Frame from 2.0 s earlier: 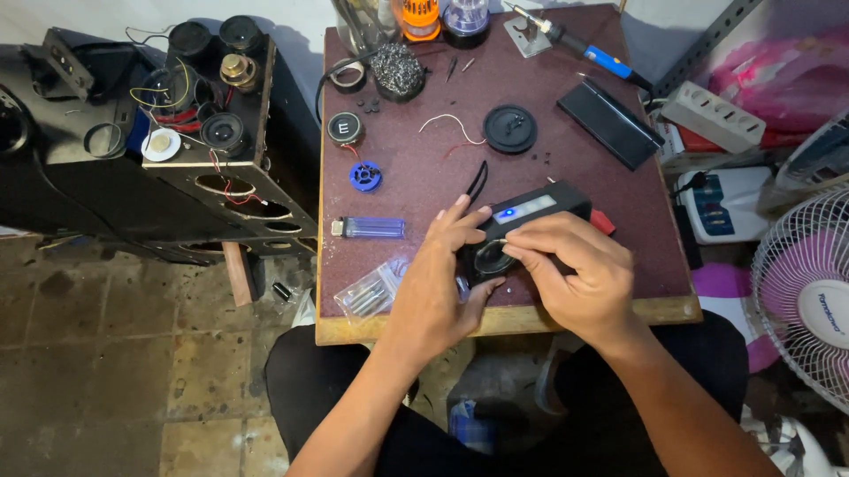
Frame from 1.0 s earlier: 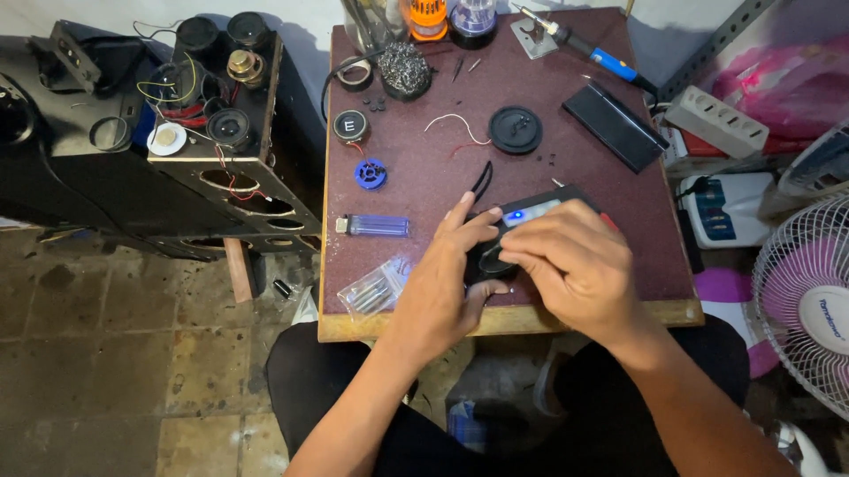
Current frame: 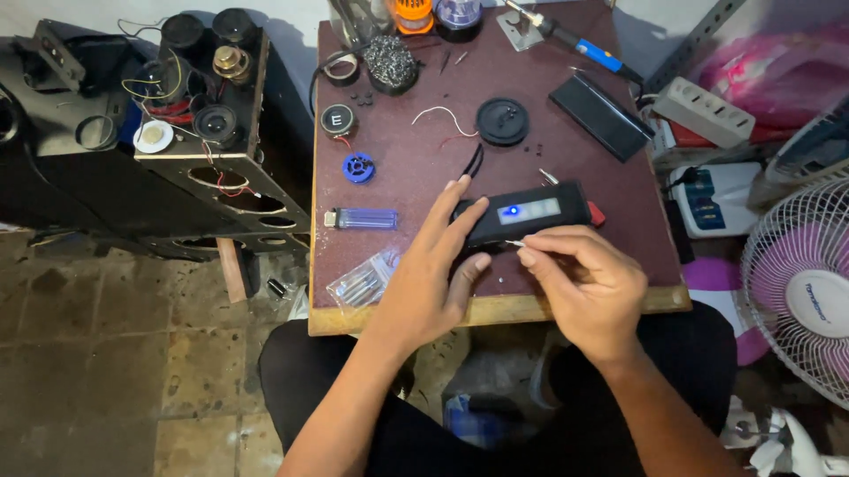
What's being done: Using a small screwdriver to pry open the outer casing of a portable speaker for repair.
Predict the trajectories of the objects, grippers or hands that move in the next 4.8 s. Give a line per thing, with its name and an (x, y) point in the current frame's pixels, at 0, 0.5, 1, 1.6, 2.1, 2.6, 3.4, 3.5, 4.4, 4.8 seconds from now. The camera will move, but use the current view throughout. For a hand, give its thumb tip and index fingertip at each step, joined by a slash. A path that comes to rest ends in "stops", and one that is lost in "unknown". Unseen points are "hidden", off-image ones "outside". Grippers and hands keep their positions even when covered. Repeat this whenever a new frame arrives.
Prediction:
small metal screwdriver bit: (515, 242) (504, 247) (502, 246) (500, 242) (500, 243) (497, 244) (495, 244) (495, 243) (500, 238) (555, 189)
left hand: (489, 254)/(488, 199) (490, 253)/(488, 201) (488, 256)/(487, 199) (471, 242)/(487, 200) (470, 242)/(486, 200) (470, 242)/(484, 199) (471, 242)/(484, 201) (470, 242)/(483, 200) stops
right hand: (521, 246)/(525, 242) (508, 244)/(508, 246) (508, 244)/(504, 249) (503, 244)/(502, 246) (503, 247)/(502, 248) (501, 247)/(498, 248) (494, 247)/(490, 252) (494, 246)/(490, 250) (505, 233)/(506, 232) (566, 182)/(569, 189)

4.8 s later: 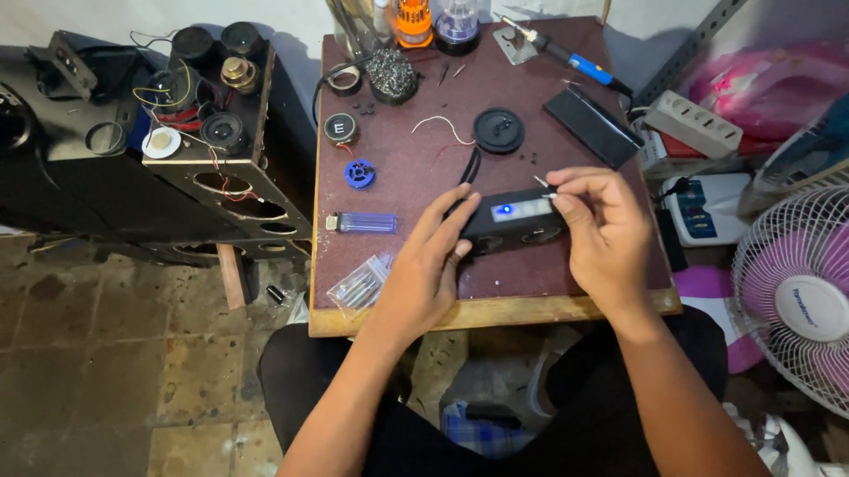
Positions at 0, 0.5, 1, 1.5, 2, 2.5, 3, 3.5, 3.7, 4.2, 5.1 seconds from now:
black portable speaker: (515, 220) (498, 199) (523, 178) (519, 179) (518, 181) (524, 183) stops
left hand: (465, 239)/(478, 196) (477, 173)/(467, 106) (562, 183)/(566, 65) (556, 222)/(562, 138) (548, 220)/(555, 137) stops
right hand: (560, 188)/(562, 195) (545, 186)/(542, 186) (543, 199)/(541, 193) (552, 201)/(552, 197) (581, 207)/(587, 200) (556, 207)/(571, 202) (556, 203)/(567, 199) (567, 193)/(571, 193) (567, 188)/(572, 190) (560, 205)/(569, 204) (564, 192)/(570, 194)

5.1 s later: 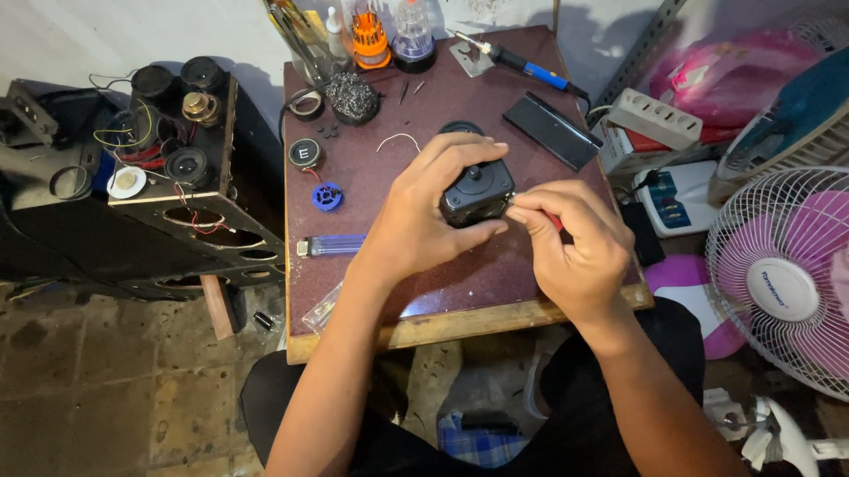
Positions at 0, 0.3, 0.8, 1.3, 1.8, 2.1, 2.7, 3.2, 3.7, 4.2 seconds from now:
black portable speaker: (476, 197) (465, 191) (455, 185) (443, 182) (443, 183) (443, 183) (443, 184) stops
small metal screwdriver bit: (508, 201) (509, 201) (504, 174) (483, 157) (467, 160) stops
left hand: (505, 227)/(503, 153) (498, 220)/(492, 146) (486, 204)/(475, 127) (476, 192)/(453, 117) (477, 195)/(455, 118) (477, 193)/(455, 118) (476, 196)/(457, 119) (470, 197)/(459, 122) (478, 203)/(462, 122) (480, 204)/(462, 125)
right hand: (513, 201)/(520, 202) (516, 208)/(521, 204) (513, 181)/(517, 169) (492, 163)/(494, 150) (475, 164)/(477, 161) (474, 165)/(475, 161) (477, 165)/(478, 160) (472, 168)/(470, 166) (472, 160)/(470, 161) (474, 157)/(477, 154)

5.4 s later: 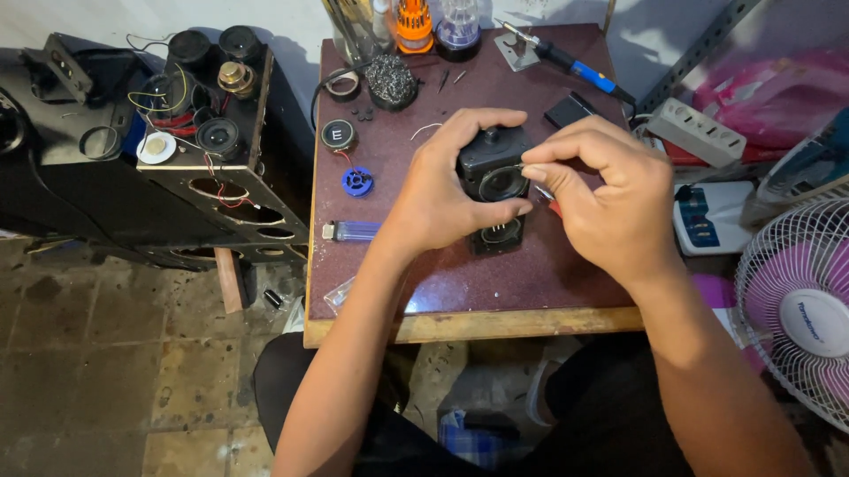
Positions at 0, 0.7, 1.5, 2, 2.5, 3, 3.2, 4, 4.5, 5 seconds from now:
small metal screwdriver bit: (520, 166) (510, 168) (512, 176) (514, 186) (516, 185) (515, 188) (511, 194) hidden hidden (503, 195)
left hand: (527, 206)/(520, 120) (523, 200)/(518, 118) (527, 209)/(526, 127) (530, 215)/(531, 135) stops
right hand: (525, 158)/(532, 163) (518, 167)/(524, 166) (524, 164)/(523, 174) (529, 165)/(528, 179) (530, 164)/(529, 176) (522, 182)/(526, 188) (517, 190)/(520, 199) (535, 172)/(509, 195) (532, 160)/(514, 191) (528, 175)/(510, 189)

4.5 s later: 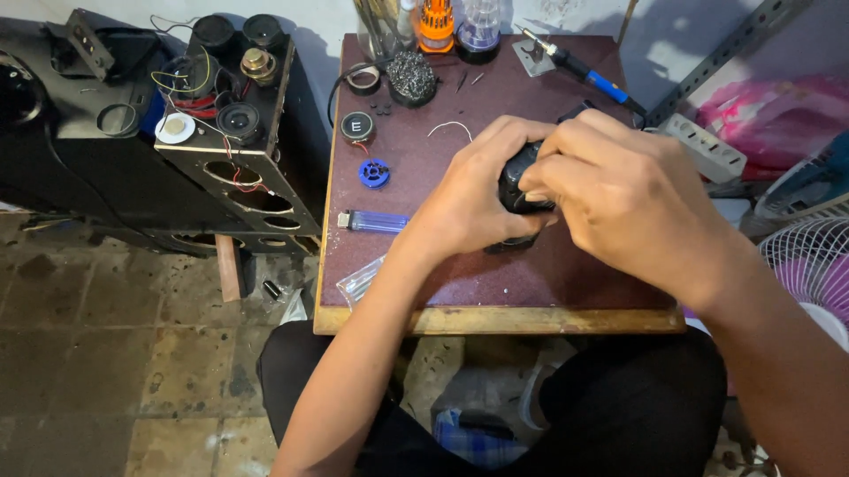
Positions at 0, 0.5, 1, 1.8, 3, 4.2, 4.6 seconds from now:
right hand: (557, 156)/(538, 186) (553, 171)/(536, 183) (555, 187)/(554, 188) (557, 190)/(539, 200) (544, 174)/(545, 173) stops

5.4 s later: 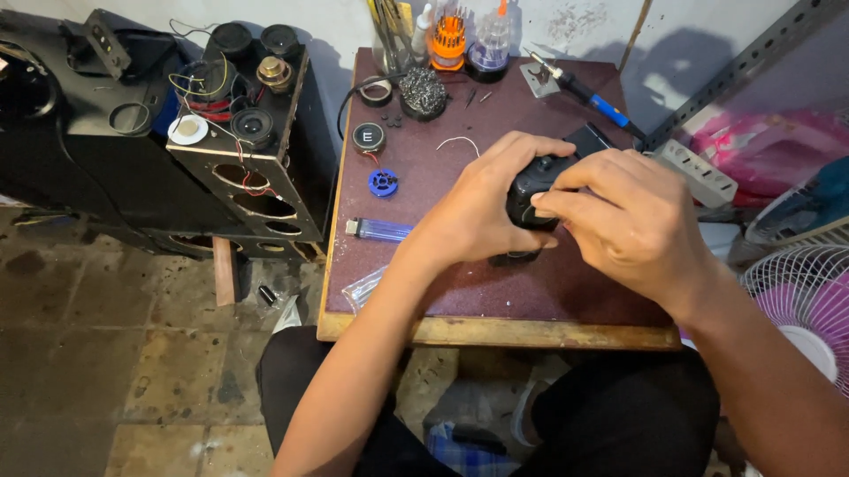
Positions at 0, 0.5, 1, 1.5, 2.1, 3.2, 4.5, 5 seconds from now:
black portable speaker: (529, 201) (527, 207) (526, 206) (538, 201) (540, 204) (541, 201) (553, 214) (552, 216)
small metal screwdriver bit: hidden hidden hidden (560, 223) (555, 227) (551, 229) (565, 246) (585, 232)
left hand: (546, 247)/(568, 153) (540, 239)/(566, 162) (540, 244)/(563, 158) (544, 243)/(565, 152) (545, 245)/(570, 154) (547, 243)/(569, 151) (540, 263)/(594, 167) (542, 264)/(595, 169)
right hand: (557, 184)/(540, 202) (570, 179)/(549, 205) (552, 182)/(542, 198) (570, 226)/(574, 218) (565, 227)/(567, 221) (548, 233)/(559, 233) (568, 249)/(575, 246) (590, 234)/(600, 238)

